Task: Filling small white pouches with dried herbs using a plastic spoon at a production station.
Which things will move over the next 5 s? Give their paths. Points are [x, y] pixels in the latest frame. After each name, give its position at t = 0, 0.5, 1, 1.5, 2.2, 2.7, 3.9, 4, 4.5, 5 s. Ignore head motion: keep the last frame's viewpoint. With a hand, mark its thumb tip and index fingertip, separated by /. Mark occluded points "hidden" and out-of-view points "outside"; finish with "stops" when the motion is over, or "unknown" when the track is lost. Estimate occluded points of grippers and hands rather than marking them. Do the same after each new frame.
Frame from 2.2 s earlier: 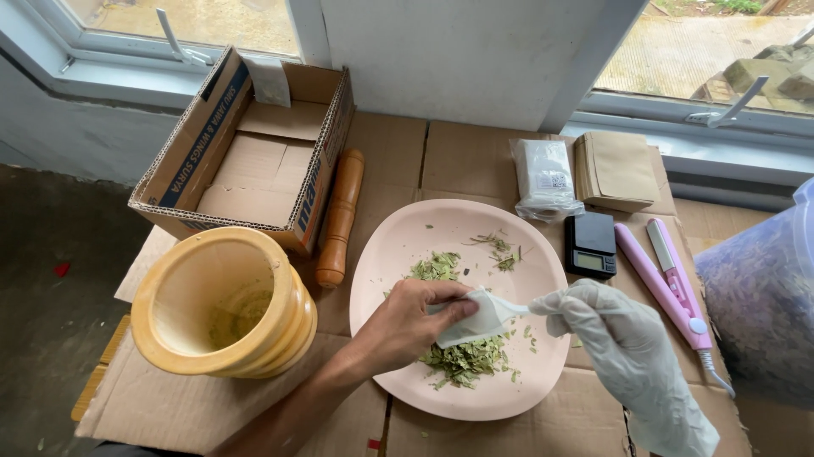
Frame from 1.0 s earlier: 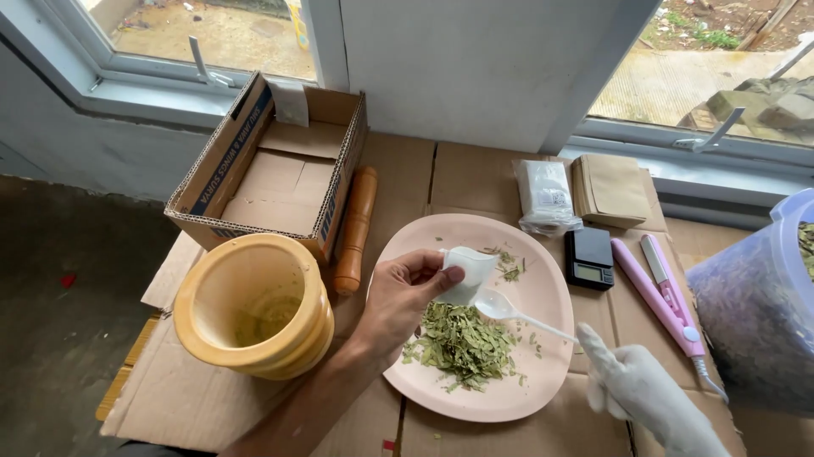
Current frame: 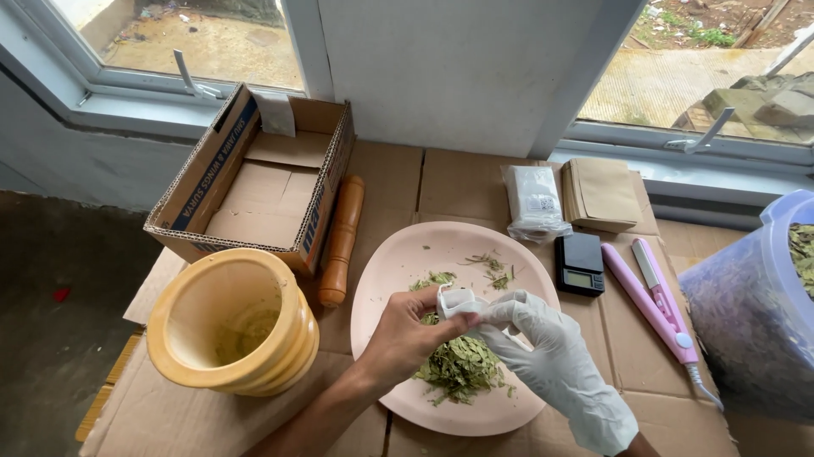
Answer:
small white pouch: [460, 306] [447, 317] [469, 301] [474, 296] [470, 302] [469, 332] [481, 317] [486, 315] [484, 269] [415, 208]
left hand: [478, 318]/[480, 309] [472, 326]/[456, 300] [460, 304]/[453, 309] [482, 337]/[479, 299] [484, 341]/[477, 307] [472, 311]/[469, 315] [483, 336]/[481, 323] [483, 328]/[476, 329] [486, 287]/[476, 281] [415, 212]/[410, 205]
right hand: [480, 328]/[477, 324] [470, 330]/[468, 331] [485, 311]/[487, 311] [496, 311]/[500, 305] [500, 311]/[500, 302] [481, 316]/[472, 299] [503, 312]/[500, 298] [503, 306]/[501, 297] [487, 261]/[494, 246] [433, 218]/[442, 206]

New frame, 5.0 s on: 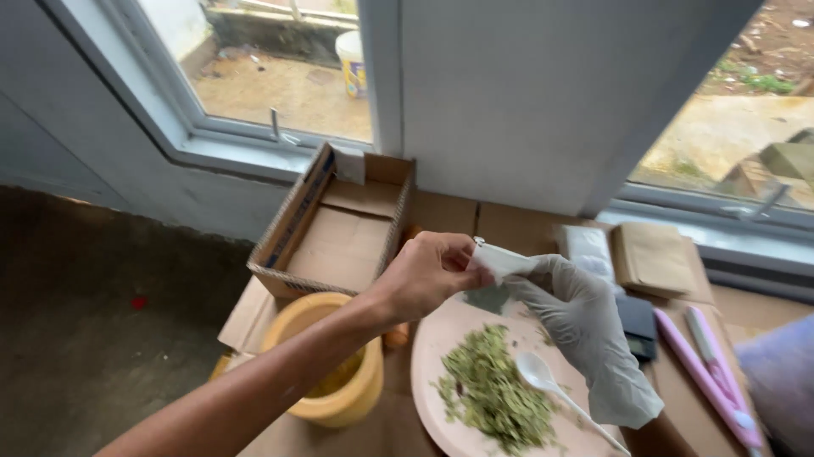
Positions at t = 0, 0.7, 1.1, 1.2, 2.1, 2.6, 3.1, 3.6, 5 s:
small white pouch: [493, 275] [339, 164] [336, 156] [335, 159] [342, 153] [346, 154] [350, 156] hidden [477, 160]
plastic pack of white pouches: [588, 253] [588, 253] [588, 253] [588, 253] [588, 253] [588, 253] [588, 253] [588, 253] [655, 248]
left hand: [497, 281]/[491, 273] [353, 169]/[356, 162] [345, 164]/[348, 156] [345, 163]/[348, 155] [353, 159]/[357, 137] [355, 157]/[358, 143] [345, 178]/[352, 124] [370, 186]/[367, 144] [633, 279]/[640, 278]
right hand: [507, 284]/[515, 274] [366, 168]/[367, 159] [346, 166]/[347, 158] [346, 168]/[347, 161] [349, 174]/[347, 166] [345, 172]/[343, 164] [346, 169]/[343, 161] [417, 181]/[403, 163] [648, 301]/[649, 276]

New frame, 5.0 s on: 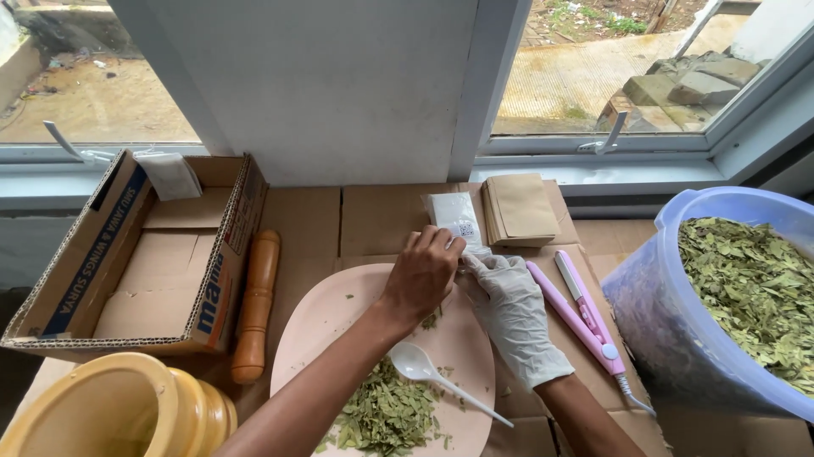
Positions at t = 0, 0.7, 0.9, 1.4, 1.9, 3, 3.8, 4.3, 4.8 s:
left hand: [448, 256]/[454, 254] [446, 244]/[460, 237] [450, 248]/[467, 241] [429, 272]/[466, 237] [435, 264]/[461, 233] [443, 275]/[463, 243] [446, 273]/[464, 242] [444, 270]/[468, 241] [436, 267]/[468, 237]
right hand: [463, 275]/[461, 251] [469, 262]/[471, 246] [465, 260]/[469, 252] [464, 269]/[462, 258] [475, 262]/[468, 241] [466, 269]/[464, 250] [468, 260]/[462, 241] [468, 271]/[463, 247] [467, 275]/[470, 254]

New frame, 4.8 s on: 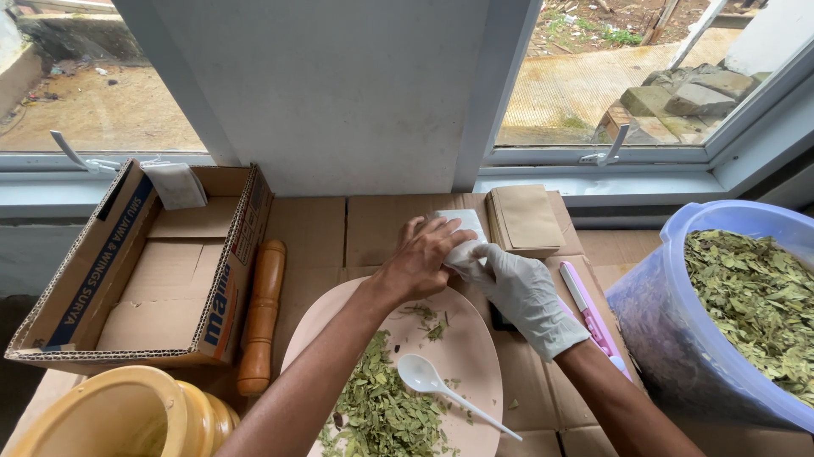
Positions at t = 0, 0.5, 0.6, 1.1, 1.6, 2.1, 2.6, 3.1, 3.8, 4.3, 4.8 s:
small white pouch: hidden [473, 258] [474, 256] [490, 255] [460, 313] [425, 349] [402, 355] [410, 368] [413, 350] [410, 344] [400, 348]
plastic pack of white pouches: [463, 237] [462, 234] [460, 230] [435, 234] [437, 241] stops
left hand: [444, 268]/[476, 238] [451, 269]/[483, 237] [453, 265]/[483, 235] [445, 281]/[453, 237] [444, 318]/[445, 290] [412, 333]/[416, 315] [406, 367]/[406, 345] [403, 380]/[409, 361] [393, 387]/[400, 369] [400, 387]/[407, 371] [389, 402]/[394, 383]
right hand: [474, 276]/[478, 255] [472, 272]/[476, 257] [476, 271]/[479, 258] [514, 250]/[514, 245] [483, 298]/[482, 285] [468, 326]/[473, 288] [408, 372]/[411, 344] [421, 375]/[418, 357] [417, 382]/[408, 365] [424, 372]/[423, 355] [410, 390]/[407, 366]

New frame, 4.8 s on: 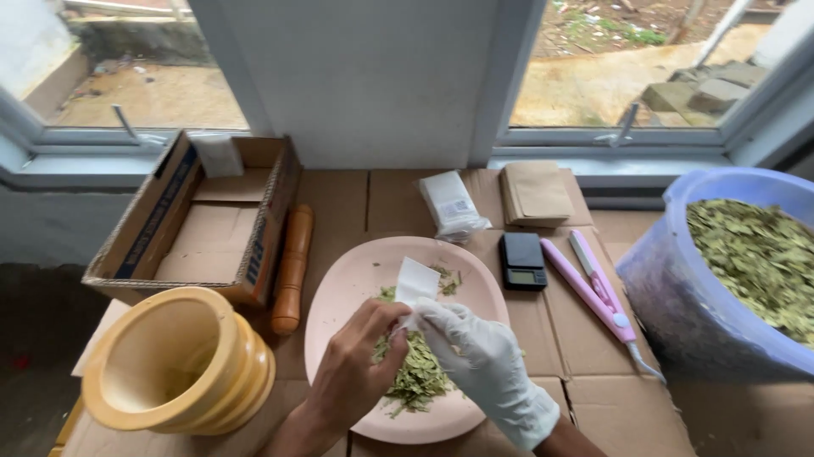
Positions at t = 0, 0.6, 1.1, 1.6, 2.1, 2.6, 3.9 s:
small white pouch: [416, 287] [418, 325] [415, 329] [417, 335] [413, 366] [407, 365] [410, 345]
left hand: [405, 333]/[410, 316] [434, 355]/[427, 299] [422, 338]/[423, 297] [420, 341]/[429, 293] [414, 354]/[410, 349] [409, 346]/[415, 341] [399, 343]/[404, 344]
right hand: [424, 326]/[422, 303] [433, 313]/[428, 312] [442, 323]/[441, 317] [443, 326]/[446, 312] [418, 334]/[423, 319] [422, 333]/[417, 325] [423, 337]/[418, 328]

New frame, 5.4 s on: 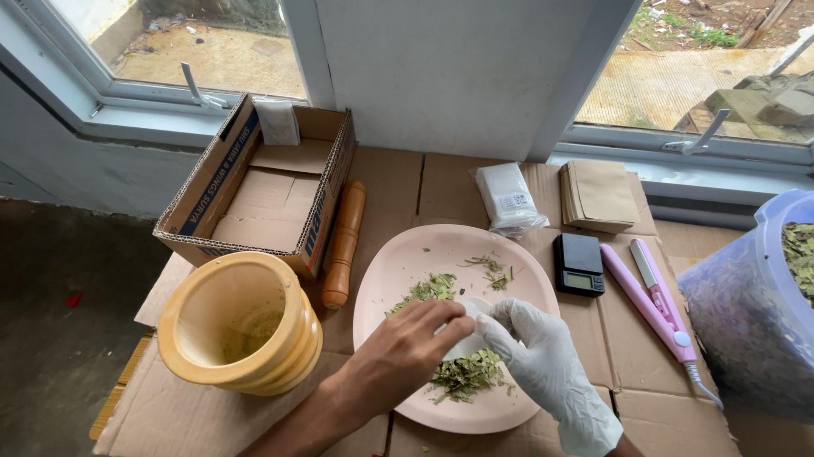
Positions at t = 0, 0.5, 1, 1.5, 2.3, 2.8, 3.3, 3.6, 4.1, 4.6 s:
white plastic spoon: hidden [501, 328] [499, 320] [508, 294] [524, 297] [503, 289] [495, 321] [486, 318] [520, 293] [498, 310]
small white pouch: [468, 328] [441, 326] [429, 324] [421, 321] [427, 303] [432, 324] [427, 324] [426, 320] [430, 325] [429, 335]
left hand: [445, 335]/[472, 326] [409, 316]/[450, 307] [410, 311]/[434, 309] [405, 308]/[421, 306] [400, 314]/[422, 306] [414, 321]/[437, 312] [402, 314]/[432, 311] [399, 316]/[434, 307] [407, 314]/[435, 311] [412, 316]/[440, 312]
right hand: [481, 321]/[493, 342] [507, 351]/[528, 353] [526, 336]/[507, 340] [530, 308]/[509, 301] [546, 303]/[530, 296] [531, 307]/[514, 286] [519, 305]/[502, 315] [509, 315]/[493, 315] [559, 279]/[534, 283] [530, 301]/[508, 302]

